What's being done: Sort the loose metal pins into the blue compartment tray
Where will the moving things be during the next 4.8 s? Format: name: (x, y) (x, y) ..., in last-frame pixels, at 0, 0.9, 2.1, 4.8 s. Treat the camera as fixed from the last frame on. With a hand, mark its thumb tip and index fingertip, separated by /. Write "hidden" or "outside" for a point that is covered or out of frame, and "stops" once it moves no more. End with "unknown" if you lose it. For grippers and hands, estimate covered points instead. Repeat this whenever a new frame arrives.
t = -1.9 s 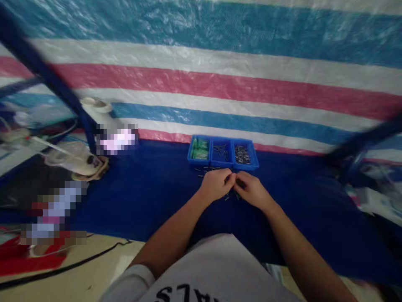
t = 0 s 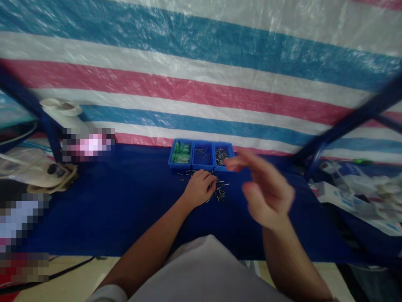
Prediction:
left hand: (216, 182)/(217, 181) (204, 178)/(209, 182) (206, 178)/(211, 180) (211, 179)/(211, 181)
right hand: (228, 182)/(220, 164) (210, 187)/(206, 185) (214, 190)/(211, 187) unknown

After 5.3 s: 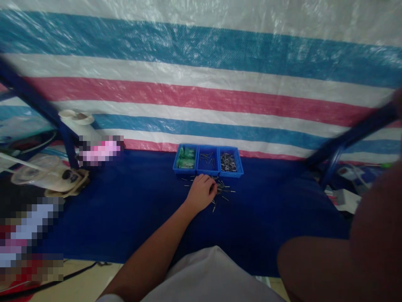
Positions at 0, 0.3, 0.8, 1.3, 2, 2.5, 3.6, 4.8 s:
left hand: (215, 184)/(215, 186) (215, 184)/(215, 186) (214, 181)/(213, 184) (214, 183)/(213, 184) (212, 183)/(212, 181) (211, 182)/(211, 179) stops

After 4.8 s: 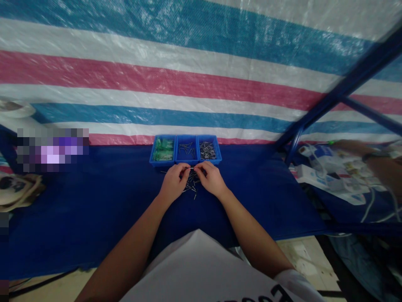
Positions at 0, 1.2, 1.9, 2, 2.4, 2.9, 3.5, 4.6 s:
left hand: (189, 170)/(190, 168) (189, 169)/(189, 172) (191, 170)/(192, 171) (191, 170)/(192, 172) (193, 172)/(194, 169) (192, 171)/(193, 168) (193, 173)/(193, 170) (186, 167)/(185, 175)

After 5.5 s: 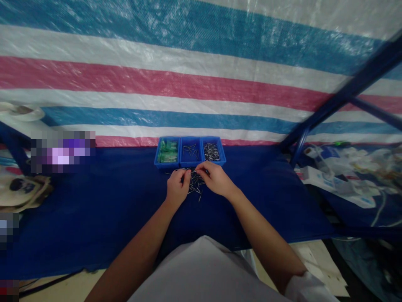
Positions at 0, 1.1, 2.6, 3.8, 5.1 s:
left hand: (188, 171)/(189, 178) (190, 169)/(191, 170) (194, 170)/(194, 170) (196, 172)/(196, 171) (193, 170)/(192, 169)

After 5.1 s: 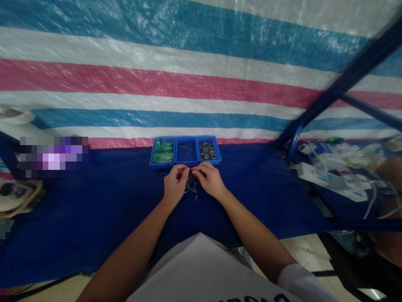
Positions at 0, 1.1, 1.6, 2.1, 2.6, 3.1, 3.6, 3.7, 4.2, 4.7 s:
right hand: (193, 171)/(190, 170) (192, 173)/(190, 173) (193, 173)/(191, 173) (195, 169)/(193, 170) (207, 159)/(208, 154) (200, 175)/(194, 172) (198, 175)/(192, 173) (198, 175)/(192, 173) (199, 171)/(192, 167) (197, 170)/(192, 167)

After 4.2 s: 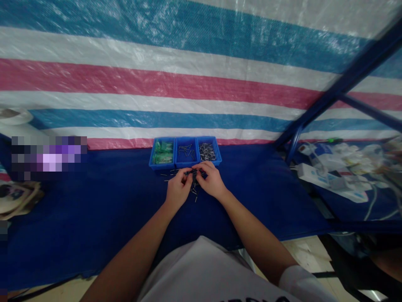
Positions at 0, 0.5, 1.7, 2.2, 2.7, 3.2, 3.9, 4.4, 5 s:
left hand: (191, 174)/(192, 172) (189, 173)/(190, 171) (185, 171)/(187, 176) (185, 170)/(187, 174) (186, 170)/(185, 168) (185, 171)/(185, 172) stops

